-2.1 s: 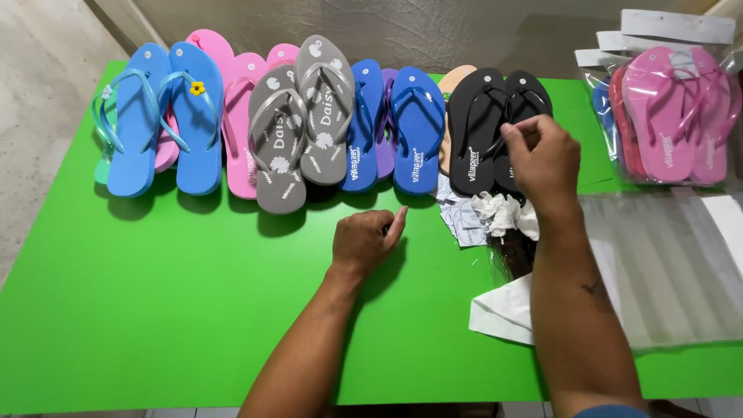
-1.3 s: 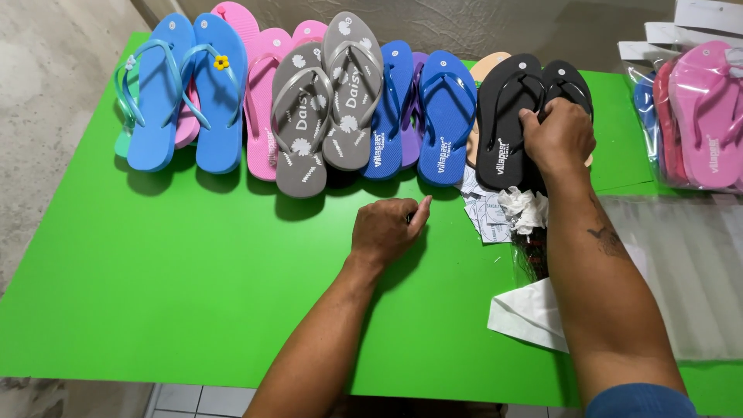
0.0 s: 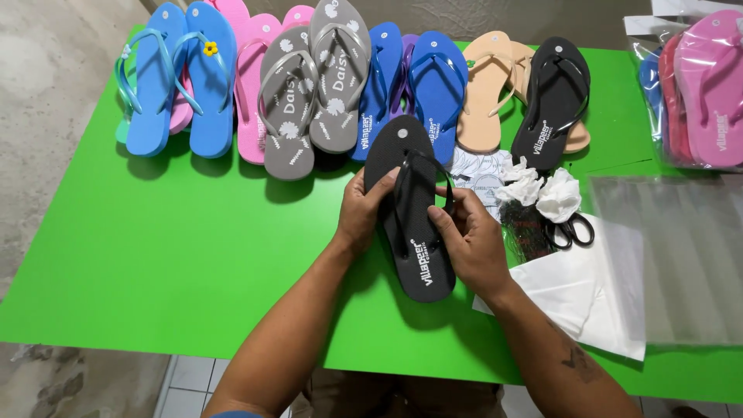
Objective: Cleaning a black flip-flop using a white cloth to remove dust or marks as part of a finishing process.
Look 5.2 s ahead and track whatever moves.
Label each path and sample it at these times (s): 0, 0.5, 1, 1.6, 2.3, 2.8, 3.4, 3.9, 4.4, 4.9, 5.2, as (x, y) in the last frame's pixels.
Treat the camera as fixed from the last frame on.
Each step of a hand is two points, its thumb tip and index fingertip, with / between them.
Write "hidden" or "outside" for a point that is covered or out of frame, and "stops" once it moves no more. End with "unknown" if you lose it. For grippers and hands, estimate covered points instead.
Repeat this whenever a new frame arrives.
black flip-flop: (410, 209) (419, 224) (429, 235) (429, 234) (435, 232) (435, 229) (437, 231) (398, 185) (405, 171) (397, 176) (414, 199)
left hand: (399, 168)/(397, 174) (409, 171)/(405, 174) (424, 195)/(421, 159) (422, 196)/(418, 159) (435, 198)/(438, 170) (437, 201)/(431, 184) (438, 204)/(434, 188) (377, 152)/(368, 145) (387, 167)/(367, 133) (398, 164)/(386, 164) (414, 190)/(413, 175)
right hand: (435, 209)/(437, 191) (443, 207)/(442, 192) (463, 196)/(456, 181) (459, 196)/(456, 184) (457, 200)/(467, 170) (461, 198)/(466, 171) (460, 196)/(452, 179) (435, 213)/(433, 200) (443, 208)/(449, 186) (429, 218)/(436, 196) (444, 204)/(445, 201)

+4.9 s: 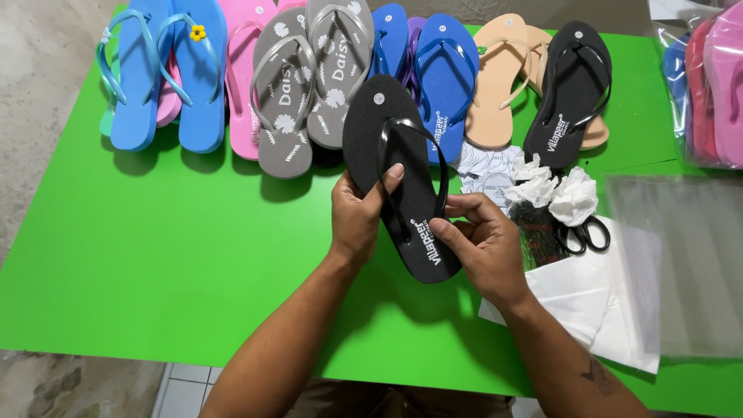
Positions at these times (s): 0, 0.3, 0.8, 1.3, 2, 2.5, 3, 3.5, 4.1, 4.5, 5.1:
black flip-flop: (402, 180) (420, 205) (422, 232) (419, 233) (416, 234) (424, 259) (426, 269) (427, 269) (426, 258) (415, 232) (422, 208)
crumpled white cloth: (574, 196) (574, 196) (574, 196) (554, 165) (493, 188) (488, 198) (485, 202) (477, 218) (483, 217) (480, 219) (486, 216)
left hand: (403, 167)/(389, 165) (420, 194)/(419, 178) (426, 193)/(424, 192) (406, 176)/(400, 156) (389, 170)/(377, 153) (438, 199)/(432, 187) (435, 208)/(430, 198) (434, 207)/(428, 200) (436, 212)/(426, 222) (422, 180)/(412, 197) (408, 181)/(451, 186)
right hand: (436, 223)/(443, 200) (452, 209)/(452, 205) (596, 176)/(623, 174) (563, 169)/(575, 171) (499, 186)/(504, 172) (483, 195)/(481, 185) (487, 195)/(482, 184) (461, 213)/(454, 217) (469, 206)/(471, 206) (462, 207)/(465, 206) (473, 200)/(475, 197)

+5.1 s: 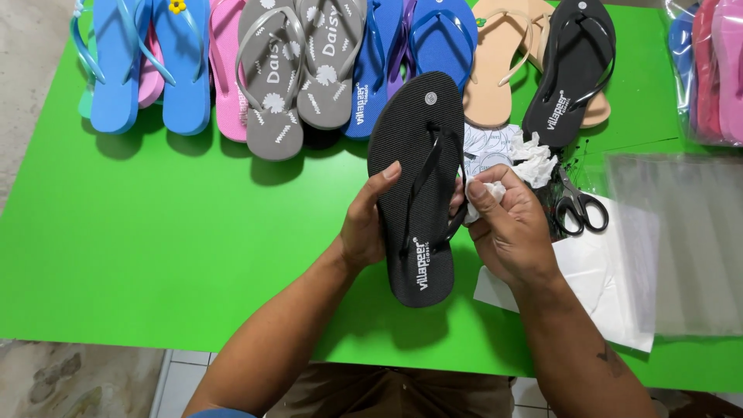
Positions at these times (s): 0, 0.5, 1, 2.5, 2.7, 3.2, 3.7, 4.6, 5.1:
black flip-flop: (417, 189) (384, 173) (397, 185) (430, 230) (425, 222) (389, 195) (391, 190) (410, 203) (428, 229)
crumpled white cloth: (483, 197) (459, 207) (455, 209) (489, 199) (485, 212) (450, 223) (453, 204) (463, 204) (496, 190)
left hand: (402, 161)/(447, 166) (375, 169)/(385, 150) (381, 176)/(390, 157) (429, 198)/(444, 193) (406, 186)/(423, 179) (369, 150)/(406, 163) (375, 158)/(402, 159) (381, 185)/(395, 180) (425, 193)/(444, 187)
right hand: (470, 180)/(472, 177) (437, 208)/(447, 195) (428, 204)/(443, 203) (493, 169)/(468, 195) (485, 175)/(470, 208) (458, 190)/(439, 219) (446, 200)/(437, 208) (446, 192)/(457, 191) (485, 170)/(494, 173)

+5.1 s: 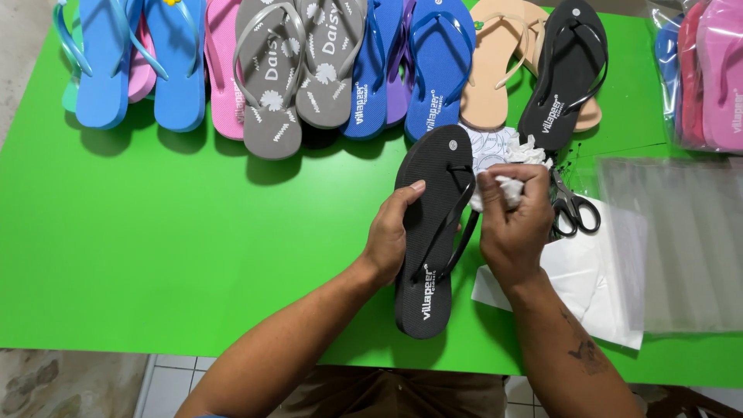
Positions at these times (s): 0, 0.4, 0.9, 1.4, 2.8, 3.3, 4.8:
black flip-flop: (431, 230) (432, 235) (394, 195) (396, 195) (420, 211) (440, 231) (427, 212)
crumpled white cloth: (497, 192) (491, 201) (456, 221) (474, 205) (466, 213) (507, 192) (463, 199)
left hand: (428, 194)/(446, 188) (438, 199)/(450, 209) (378, 158)/(409, 158) (371, 160)/(399, 154) (426, 188)/(413, 134) (448, 207)/(450, 155) (430, 192)/(421, 140)
right hand: (486, 172)/(495, 175) (488, 172)/(467, 196) (446, 201)/(434, 227) (472, 191)/(478, 178) (449, 196)/(466, 195) (498, 167)/(504, 171) (476, 184)/(453, 179)

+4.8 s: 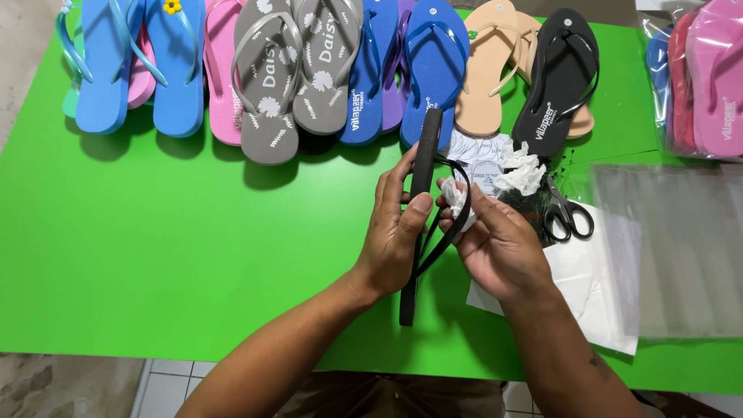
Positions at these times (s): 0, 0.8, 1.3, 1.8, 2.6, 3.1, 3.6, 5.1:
black flip-flop: (420, 216) (390, 211) (408, 206) (406, 210) (400, 203) (430, 237) (435, 245) (422, 225)
crumpled white cloth: (457, 203) (415, 233) (448, 208) (434, 227) (435, 221) (484, 197) (516, 192) (460, 149)
left hand: (423, 196)/(415, 145) (359, 158)/(387, 167) (407, 180)/(404, 144) (385, 167)/(404, 149) (372, 156)/(409, 158) (444, 198)/(461, 216) (463, 215)/(463, 231) (433, 182)/(436, 193)
right hand: (470, 189)/(448, 184) (428, 227)/(410, 215) (458, 202)/(441, 190) (451, 219)/(432, 207) (440, 217)/(429, 202) (477, 187)/(466, 184) (515, 165)/(513, 173) (436, 148)/(448, 134)

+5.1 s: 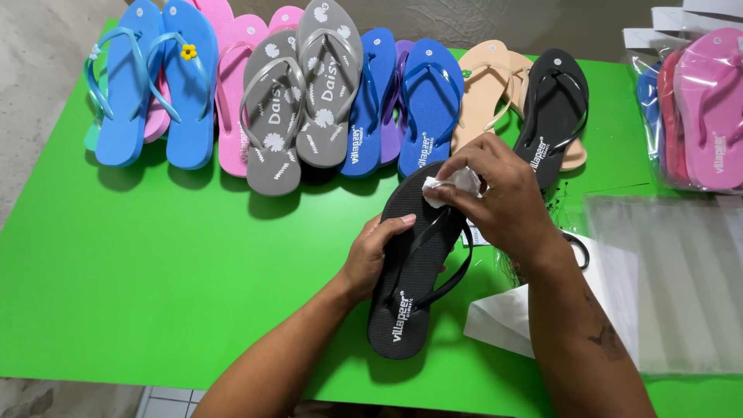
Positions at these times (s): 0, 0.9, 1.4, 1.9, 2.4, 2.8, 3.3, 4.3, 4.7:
black flip-flop: (413, 260) (412, 258) (410, 255) (405, 251) (398, 238) (402, 240) (395, 233) (391, 220) (383, 220)
crumpled white cloth: (450, 187) (457, 178) (477, 163) (457, 177) (444, 191) (457, 178) (450, 180) (395, 199) (396, 181)
left hand: (424, 220)/(427, 230) (422, 214)/(421, 231) (418, 207)/(415, 227) (411, 208)/(419, 217) (383, 201)/(402, 194) (405, 226)/(400, 196) (381, 196)/(397, 195) (357, 197)/(372, 194) (353, 188)/(388, 180)
right hand: (428, 186)/(439, 173) (447, 167)/(442, 160) (466, 149)/(474, 145) (430, 168)/(443, 155) (423, 190)/(440, 178) (429, 165)/(453, 160) (429, 171)/(448, 166) (392, 215)/(391, 181) (408, 191)/(394, 171)

